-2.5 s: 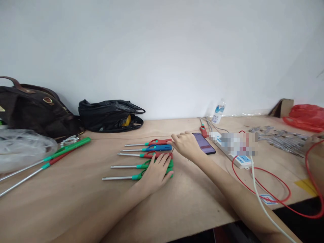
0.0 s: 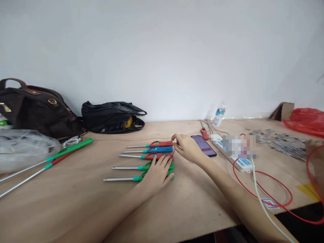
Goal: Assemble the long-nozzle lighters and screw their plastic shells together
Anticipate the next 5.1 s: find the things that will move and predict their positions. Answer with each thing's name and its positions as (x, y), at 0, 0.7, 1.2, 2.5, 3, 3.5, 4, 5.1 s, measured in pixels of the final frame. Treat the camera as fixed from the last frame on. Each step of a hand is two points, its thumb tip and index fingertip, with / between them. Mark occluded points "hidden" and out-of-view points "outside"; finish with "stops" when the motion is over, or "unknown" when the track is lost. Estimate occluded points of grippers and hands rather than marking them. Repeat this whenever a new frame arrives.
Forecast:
small purple-handled screwdriver: (176, 144) (177, 144) (176, 144) (175, 147) (173, 152) (170, 153) (188, 153) (177, 137)
left hand: (174, 173)/(173, 160) (174, 174)/(173, 160) (174, 173)/(174, 160) (174, 173)/(174, 161) (173, 173)/(173, 161) (173, 173)/(173, 161) (172, 171)/(170, 161) (175, 161)/(173, 152)
right hand: (174, 142)/(173, 142) (174, 143)/(173, 142) (174, 143)/(174, 142) (173, 147)/(173, 148) (171, 154)/(173, 156) (173, 156)/(171, 155) (190, 158)/(188, 156) (174, 136)/(173, 137)

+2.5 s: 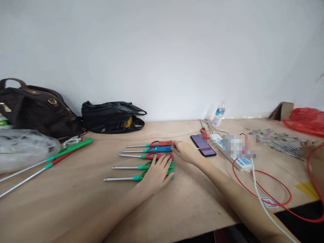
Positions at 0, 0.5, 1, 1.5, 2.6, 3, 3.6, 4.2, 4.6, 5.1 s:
small purple-handled screwdriver: (175, 146) (173, 151) (170, 152) (188, 152) (177, 136) (172, 135) stops
left hand: (174, 172)/(174, 160) (173, 172)/(173, 161) (173, 172)/(173, 161) (172, 170)/(170, 160) (175, 161)/(173, 151) stops
right hand: (173, 147)/(173, 148) (171, 154)/(173, 156) (173, 156)/(171, 154) (190, 157)/(188, 156) (174, 136)/(173, 136) (168, 131)/(171, 131) (171, 132)/(170, 133) (170, 133)/(172, 134) stops

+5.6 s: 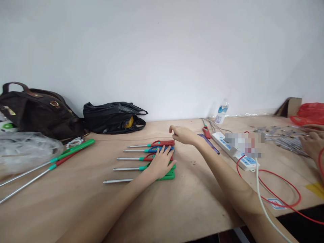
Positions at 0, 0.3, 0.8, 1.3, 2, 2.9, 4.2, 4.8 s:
small purple-handled screwdriver: (174, 136) (173, 136) (175, 136) (174, 136) (174, 136) (174, 136) (176, 134) (174, 125)

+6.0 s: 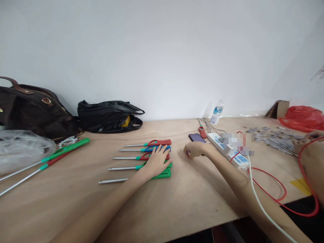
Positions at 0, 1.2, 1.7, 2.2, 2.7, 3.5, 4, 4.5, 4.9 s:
small purple-handled screwdriver: (188, 153) (170, 130) stops
right hand: (191, 159)/(188, 159) (166, 129)/(168, 132) (165, 128)/(170, 128) (167, 126)/(168, 126) (169, 124)/(168, 128) (168, 123)/(168, 126) stops

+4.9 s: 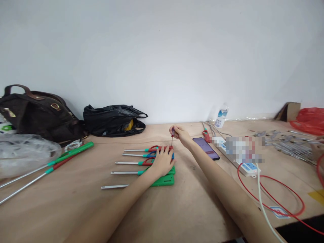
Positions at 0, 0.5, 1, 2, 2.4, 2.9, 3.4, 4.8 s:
small purple-handled screwdriver: (173, 135) (173, 135) (172, 134) (172, 134) (174, 133) (172, 134) (174, 137) (172, 145)
right hand: (173, 125)/(171, 130) (171, 128)/(172, 130) (172, 127)/(170, 130) (173, 126)/(171, 129) (174, 125)/(172, 129) (172, 125)/(169, 128) (171, 131)/(173, 133) (171, 145)/(173, 147)

